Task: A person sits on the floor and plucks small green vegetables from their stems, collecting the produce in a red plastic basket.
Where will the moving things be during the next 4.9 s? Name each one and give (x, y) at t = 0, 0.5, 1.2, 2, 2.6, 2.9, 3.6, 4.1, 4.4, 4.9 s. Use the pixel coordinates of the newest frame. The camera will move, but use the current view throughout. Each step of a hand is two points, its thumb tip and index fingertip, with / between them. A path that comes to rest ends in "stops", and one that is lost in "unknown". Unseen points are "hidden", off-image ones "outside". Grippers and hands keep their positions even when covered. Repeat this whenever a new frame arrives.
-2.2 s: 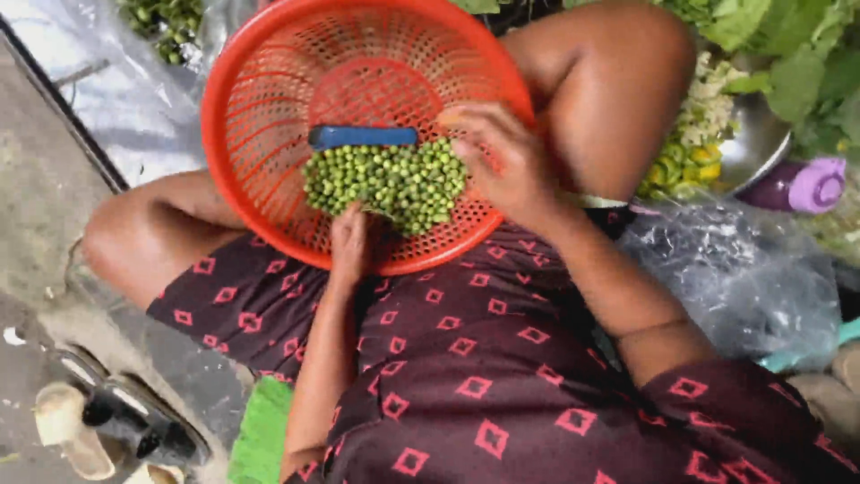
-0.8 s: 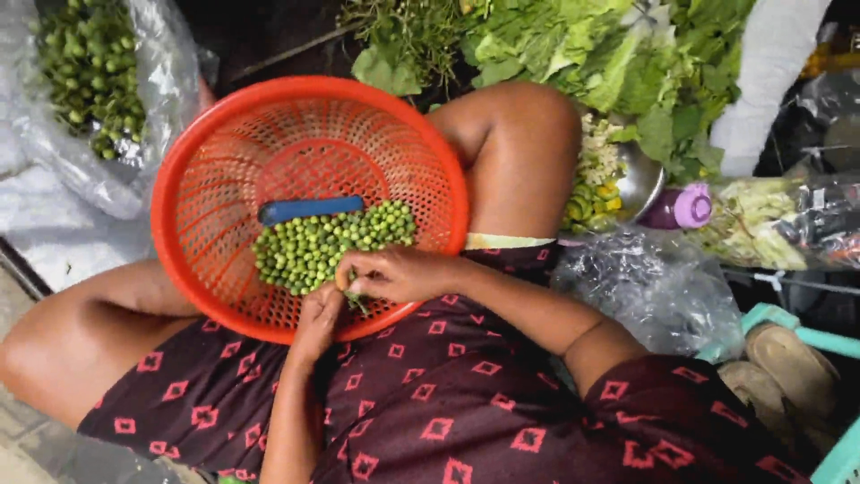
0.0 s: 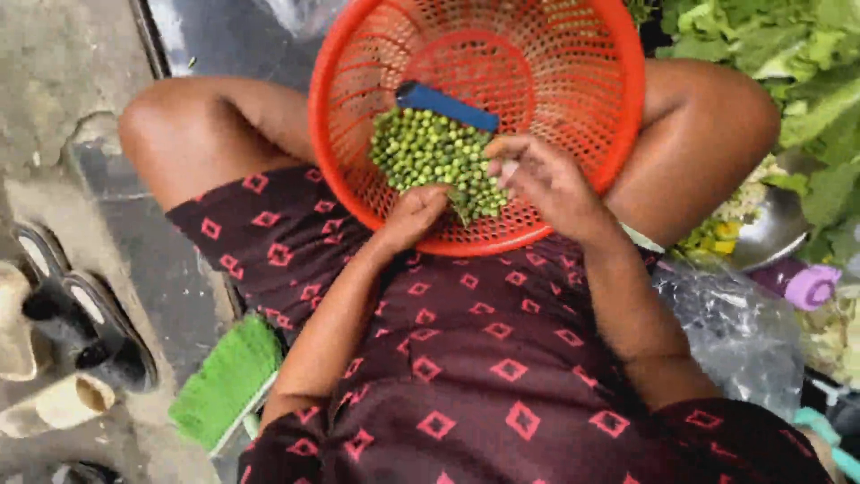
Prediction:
red plastic basket: (476, 108) (476, 108) (476, 108) (441, 140) (448, 134) stops
left hand: (442, 202)/(459, 201) (449, 199)/(467, 203) (447, 192)/(464, 193) (456, 215)/(451, 239) (456, 200)/(448, 227) (450, 204)/(440, 226) (448, 194)/(453, 206) (448, 194)/(448, 215) (463, 199)/(471, 213) (457, 195)/(458, 211)
right hand: (501, 172)/(483, 156) (456, 203)/(463, 214) (556, 119)/(564, 89) (575, 90)/(587, 27) (475, 206)/(452, 170) (451, 226)/(433, 201) outside outside outside outside

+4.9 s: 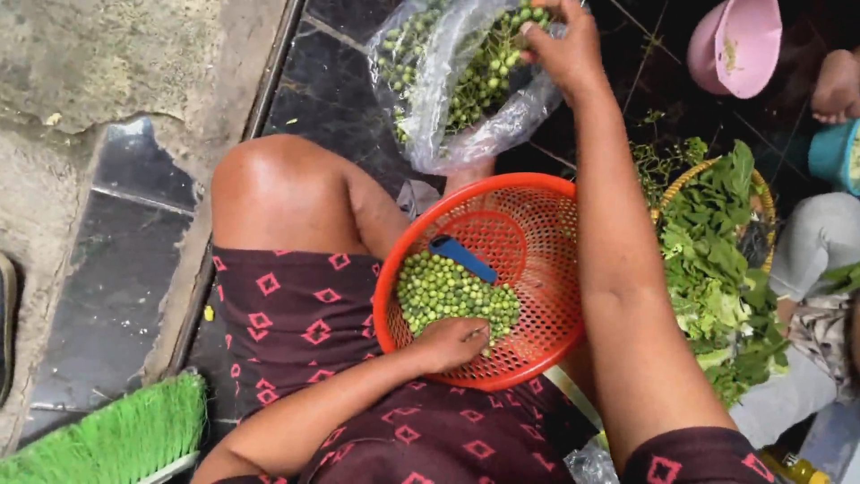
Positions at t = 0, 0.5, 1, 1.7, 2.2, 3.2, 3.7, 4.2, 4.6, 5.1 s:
sprig of round green berries: hidden hidden hidden (490, 91) (511, 89) (518, 311) stops
right hand: (522, 30)/(532, 7) (498, 69)/(493, 69) (472, 134)/(463, 129) (469, 138)/(461, 122) (540, 111)/(535, 103) unknown

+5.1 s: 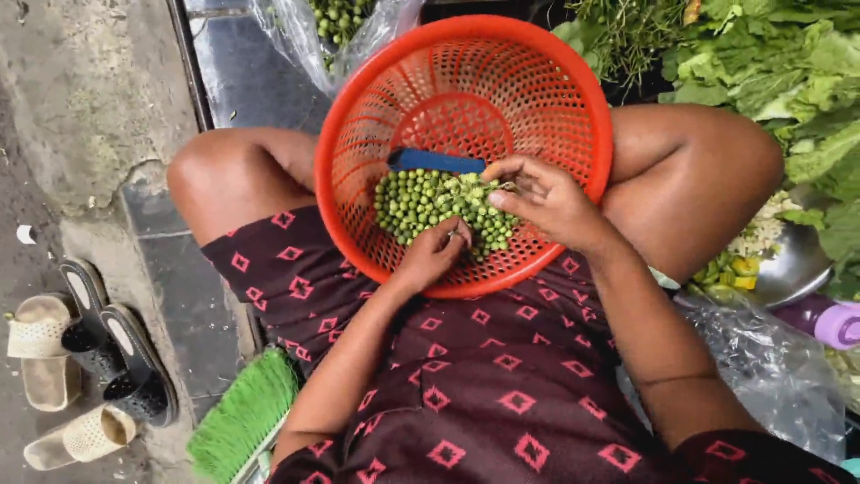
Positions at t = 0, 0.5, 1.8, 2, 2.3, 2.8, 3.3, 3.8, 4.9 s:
sprig of round green berries: (477, 196) (504, 183) (471, 236) (476, 237) (476, 243) (488, 238) (488, 249) stops
left hand: (462, 237)/(472, 239) (456, 234)/(467, 236) (460, 237)/(469, 232) (460, 238)/(470, 222) (463, 242)/(478, 220) (461, 236)/(480, 225) (465, 240)/(482, 231) stops
right hand: (492, 199)/(483, 176) (514, 178)/(504, 148) (463, 237)/(450, 224) (467, 227)/(463, 216) (463, 234)/(459, 226) (507, 200)/(490, 204) (473, 254)/(491, 280) (462, 241)/(479, 247) (471, 253)/(477, 268)

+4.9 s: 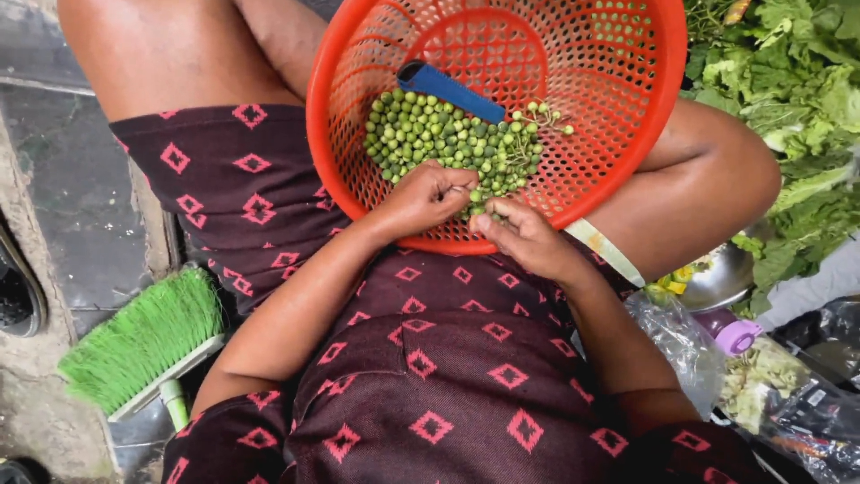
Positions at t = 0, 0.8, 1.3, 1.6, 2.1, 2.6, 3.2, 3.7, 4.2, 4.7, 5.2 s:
branched sprig of green berries: (540, 120) (540, 120) (540, 120) (540, 120) (540, 120) (540, 120) (524, 136) (543, 157) (495, 207) (485, 197) (481, 197)
left hand: (464, 192)/(485, 190) (462, 193)/(478, 189) (471, 207)/(466, 227) (466, 199)/(472, 210) (463, 185)/(480, 182) (460, 178)/(459, 199) (466, 197)/(468, 205) (466, 192)/(466, 200) (461, 183)/(475, 182) (461, 186)/(466, 189) (462, 184)/(464, 181)
right hand: (480, 214)/(480, 231) (468, 203)/(484, 197) (481, 221)/(487, 221) (483, 249)/(486, 265) (467, 210)/(464, 174) (685, 95)/(692, 96) (522, 153)/(506, 130) (557, 118)/(537, 144) (497, 197)/(498, 180) (528, 137)/(533, 121) (473, 177)/(465, 163)

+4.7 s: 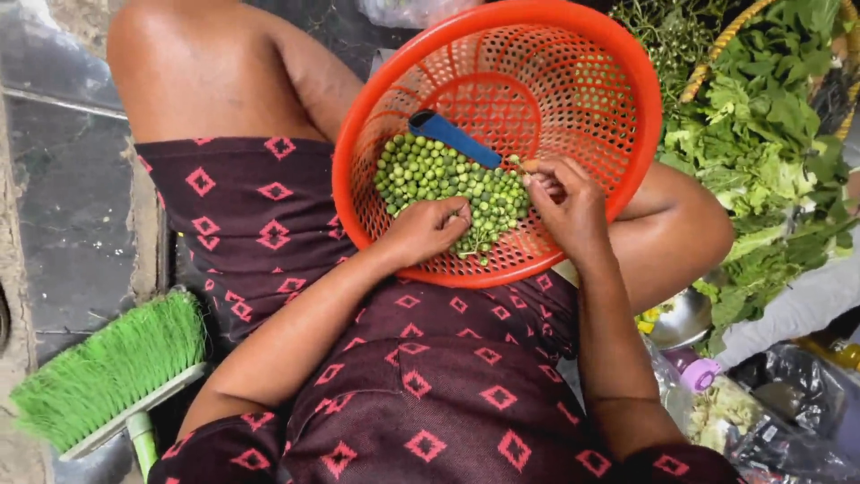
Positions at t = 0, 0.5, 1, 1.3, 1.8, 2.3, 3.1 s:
left hand: (463, 225)/(467, 227) (464, 222)/(465, 220) (461, 221)/(473, 213) (462, 220)/(473, 210) (469, 231)/(474, 236) (471, 226)/(480, 237) (473, 240)/(450, 258)
right hand: (525, 184)/(530, 171) (477, 216)/(470, 203) (475, 235)/(477, 214) (483, 238)/(477, 220) (478, 245)/(488, 254) (481, 271)/(479, 279) (467, 261)/(482, 274)

